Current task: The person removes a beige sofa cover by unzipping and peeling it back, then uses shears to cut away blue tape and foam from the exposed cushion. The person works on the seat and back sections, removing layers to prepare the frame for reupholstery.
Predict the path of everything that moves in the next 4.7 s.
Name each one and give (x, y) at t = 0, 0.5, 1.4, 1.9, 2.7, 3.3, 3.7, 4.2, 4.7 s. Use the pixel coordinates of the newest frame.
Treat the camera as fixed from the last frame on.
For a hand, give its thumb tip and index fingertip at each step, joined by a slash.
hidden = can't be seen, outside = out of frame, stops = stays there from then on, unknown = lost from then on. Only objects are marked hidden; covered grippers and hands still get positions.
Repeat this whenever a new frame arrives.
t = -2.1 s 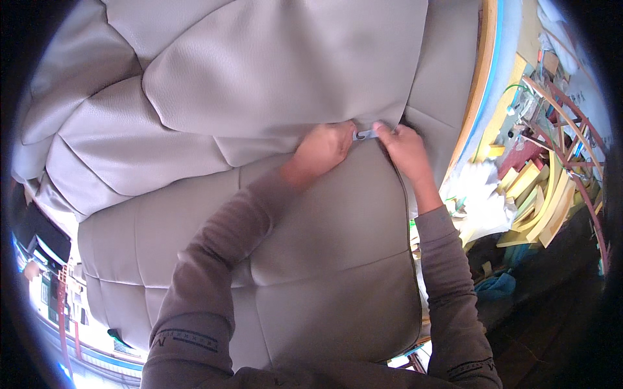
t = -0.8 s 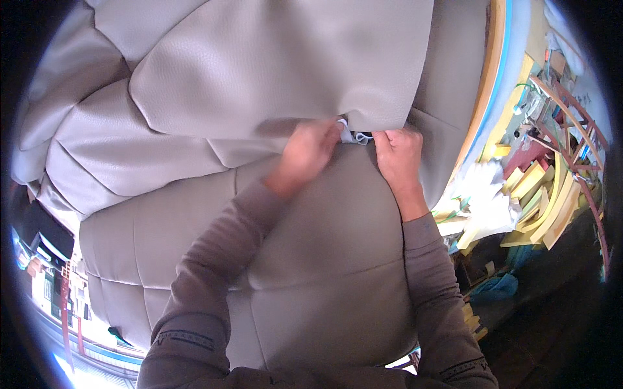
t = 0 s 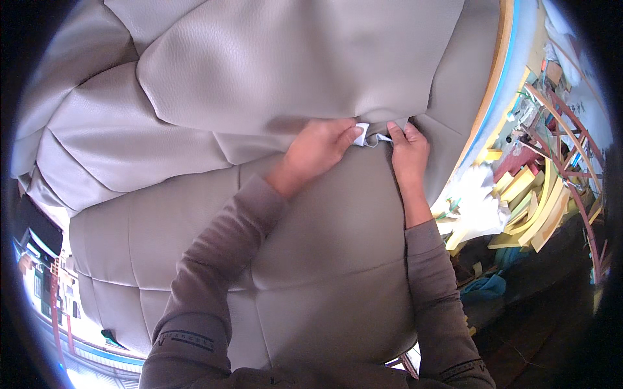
beige leather sofa cover: (234, 89) (232, 87) (215, 85) (214, 89) (234, 86) (225, 81) (223, 87) (230, 85) (229, 86)
left hand: (354, 134)/(356, 129) (366, 147)/(365, 139) (375, 142)/(373, 138) (389, 140)/(388, 134) (369, 138)/(372, 136) (374, 137)/(374, 137) (359, 141)/(350, 140) (358, 126)/(352, 134) (361, 138)/(350, 137)
right hand: (391, 120)/(392, 127) (397, 118)/(402, 125) (384, 120)/(390, 125) (403, 121)/(400, 128) (396, 133)/(395, 145) (401, 128)/(401, 134) (402, 126)/(402, 129) (400, 124)/(397, 131) (401, 122)/(400, 123)

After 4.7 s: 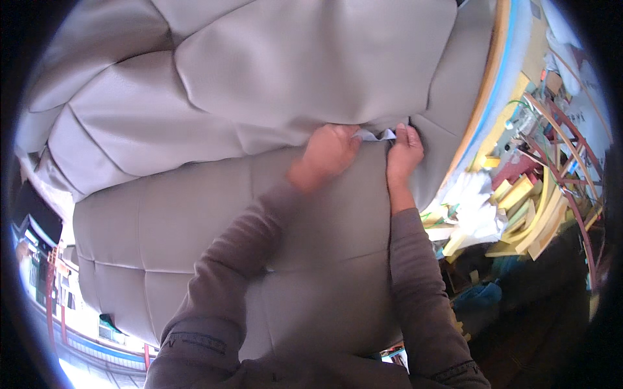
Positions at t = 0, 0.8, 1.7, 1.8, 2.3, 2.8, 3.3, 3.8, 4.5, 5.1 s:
beige leather sofa cover: (248, 83) (227, 86) (238, 76) (235, 73) (215, 69) (217, 55) (208, 62) (169, 19) stops
green and black work glove: (109, 322) (109, 322) (109, 322) (109, 322) (109, 322) (109, 322) (109, 322) (107, 321) outside (459, 346)
left hand: (364, 137)/(354, 137) (381, 138)/(373, 133) (359, 154)/(355, 154) (362, 151)/(360, 150) (373, 144)/(367, 141) (196, 59)/(194, 43) (213, 101)/(201, 63) (108, 304)/(104, 309) (327, 379)/(342, 380) (447, 339)/(455, 329)
right hand: (401, 124)/(401, 126) (402, 130)/(405, 132) (374, 136)/(380, 134) (375, 138)/(379, 135) (381, 134)/(385, 131) (381, 123)/(385, 120) (385, 110)/(388, 107) (394, 133)/(400, 123) (360, 373)/(340, 367) (444, 323)/(446, 311)

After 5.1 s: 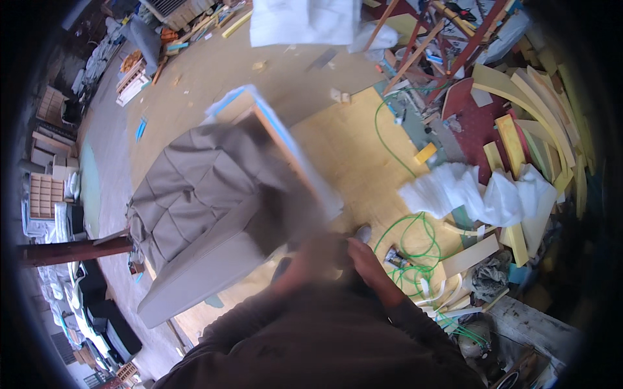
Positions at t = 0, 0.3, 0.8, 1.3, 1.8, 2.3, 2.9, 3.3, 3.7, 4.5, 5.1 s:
green and black work glove: (267, 212) (300, 173) (348, 118) (325, 45) (259, 14) (210, 27) (158, 59) (117, 86) (92, 118) (89, 171) (91, 178)
left hand: (337, 254)/(340, 240) (378, 220)/(382, 208) (373, 148)/(369, 144) (319, 58)/(311, 56) (282, 19)/(282, 25) (219, 27)/(221, 31) (166, 48)/(166, 51) (130, 82)/(130, 86) (106, 110)/(108, 111) (85, 161)/(89, 159) (92, 171)/(93, 173)
right hand: (340, 250)/(337, 241) (376, 223)/(374, 214) (385, 150)/(383, 145) (336, 60)/(337, 76) (267, 10)/(263, 19) (217, 33)/(209, 39) (158, 71)/(161, 78) (113, 92)/(113, 101) (88, 121)/(87, 130) (101, 178)/(104, 179) (103, 181)/(104, 182)

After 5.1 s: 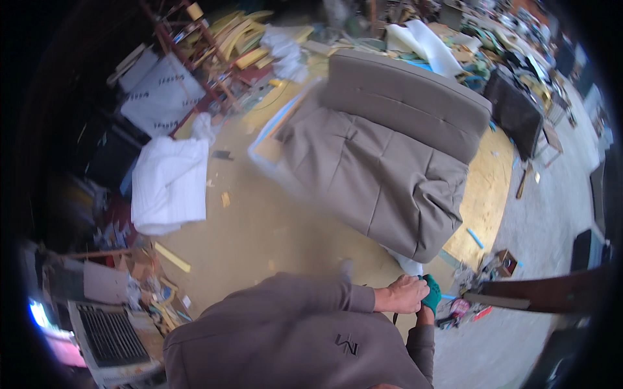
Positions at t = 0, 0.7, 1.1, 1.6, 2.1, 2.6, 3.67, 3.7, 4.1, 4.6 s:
green and black work glove: (431, 294) (386, 245) hidden hidden hidden hidden hidden hidden hidden hidden
left hand: (417, 302)/(419, 295) (384, 258)/(380, 265) (338, 262)/(333, 262) (390, 267)/(385, 270) (433, 240)/(428, 242) (472, 154)/(466, 154) (441, 99)/(430, 96) (438, 97)/(428, 95) (405, 86)/(395, 82) (397, 79)/(388, 74)
right hand: (420, 283)/(422, 287) (378, 248)/(378, 249) (437, 296)/(432, 299) (471, 347)/(466, 347) (503, 291)/(496, 294) (523, 249)/(522, 253) (504, 111)/(505, 115) (500, 107)/(501, 111) (455, 94)/(456, 97) (425, 110)/(420, 109)

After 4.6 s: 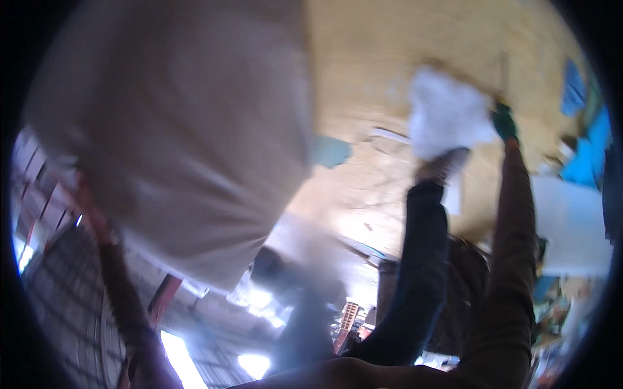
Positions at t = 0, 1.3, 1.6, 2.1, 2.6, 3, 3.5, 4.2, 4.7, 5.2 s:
beige leather sofa cover: (162, 97) (162, 97) (162, 97) (162, 97) (162, 97) (162, 97) (162, 97) (162, 97) (160, 85) (127, 114)
yellow-handled screwdriver: (501, 97) (318, 350) (202, 298) (172, 248) (151, 202) (148, 188) (133, 174) (137, 172) (163, 136) (156, 172)
left hand: (77, 171)/(59, 172) (287, 283)/(285, 274) (288, 293)/(292, 288) (258, 271)/(259, 268) (239, 250)/(244, 249) (166, 213)/(169, 209) (137, 175)/(140, 171) (121, 90)/(124, 88) (126, 57)/(131, 53) (80, 119)/(83, 119)
right hand: (489, 107)/(492, 92) (310, 351)/(304, 331) (214, 308)/(207, 293) (180, 253)/(181, 245) (158, 207)/(160, 202) (156, 187)/(159, 182) (149, 167)/(153, 162) (154, 158)/(158, 153) (181, 138)/(182, 133) (172, 173)/(175, 168)

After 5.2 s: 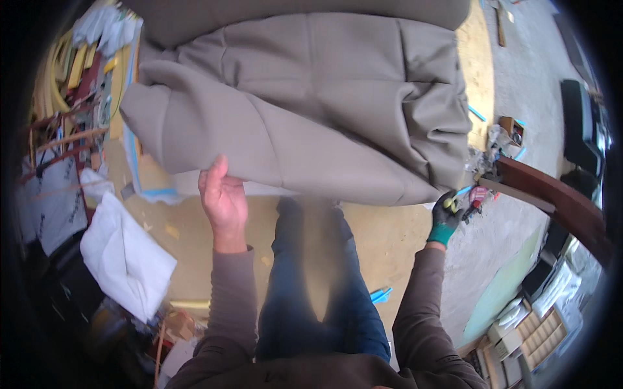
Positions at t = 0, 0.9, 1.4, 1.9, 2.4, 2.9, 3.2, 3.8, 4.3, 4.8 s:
beige leather sofa cover: (307, 112) (349, 124) (337, 39) (326, 48) stops
yellow-handled screwdriver: (454, 202) (450, 213) (518, 49) (423, 209) (384, 249) (396, 245) (395, 240) (417, 153) (417, 133) (416, 112)
blue fabric strap: hidden hidden (432, 87) (432, 87) (432, 87) (438, 83) (429, 96) (394, 100) stops
left hand: (215, 161)/(223, 156) (212, 174)/(212, 188) outside (317, 154)/(317, 160) (371, 82)/(374, 85) (427, 85)/(424, 75) (418, 84)/(415, 93) (381, 109)/(380, 114) stops
right hand: (462, 209)/(455, 197) (439, 204)/(439, 206) (524, 51)/(523, 40) (410, 211)/(404, 208) (376, 254)/(370, 251) (385, 252)/(378, 249) (384, 250)/(378, 246) (419, 177)/(424, 156) (425, 148)/(421, 143) (424, 116)/(423, 116)

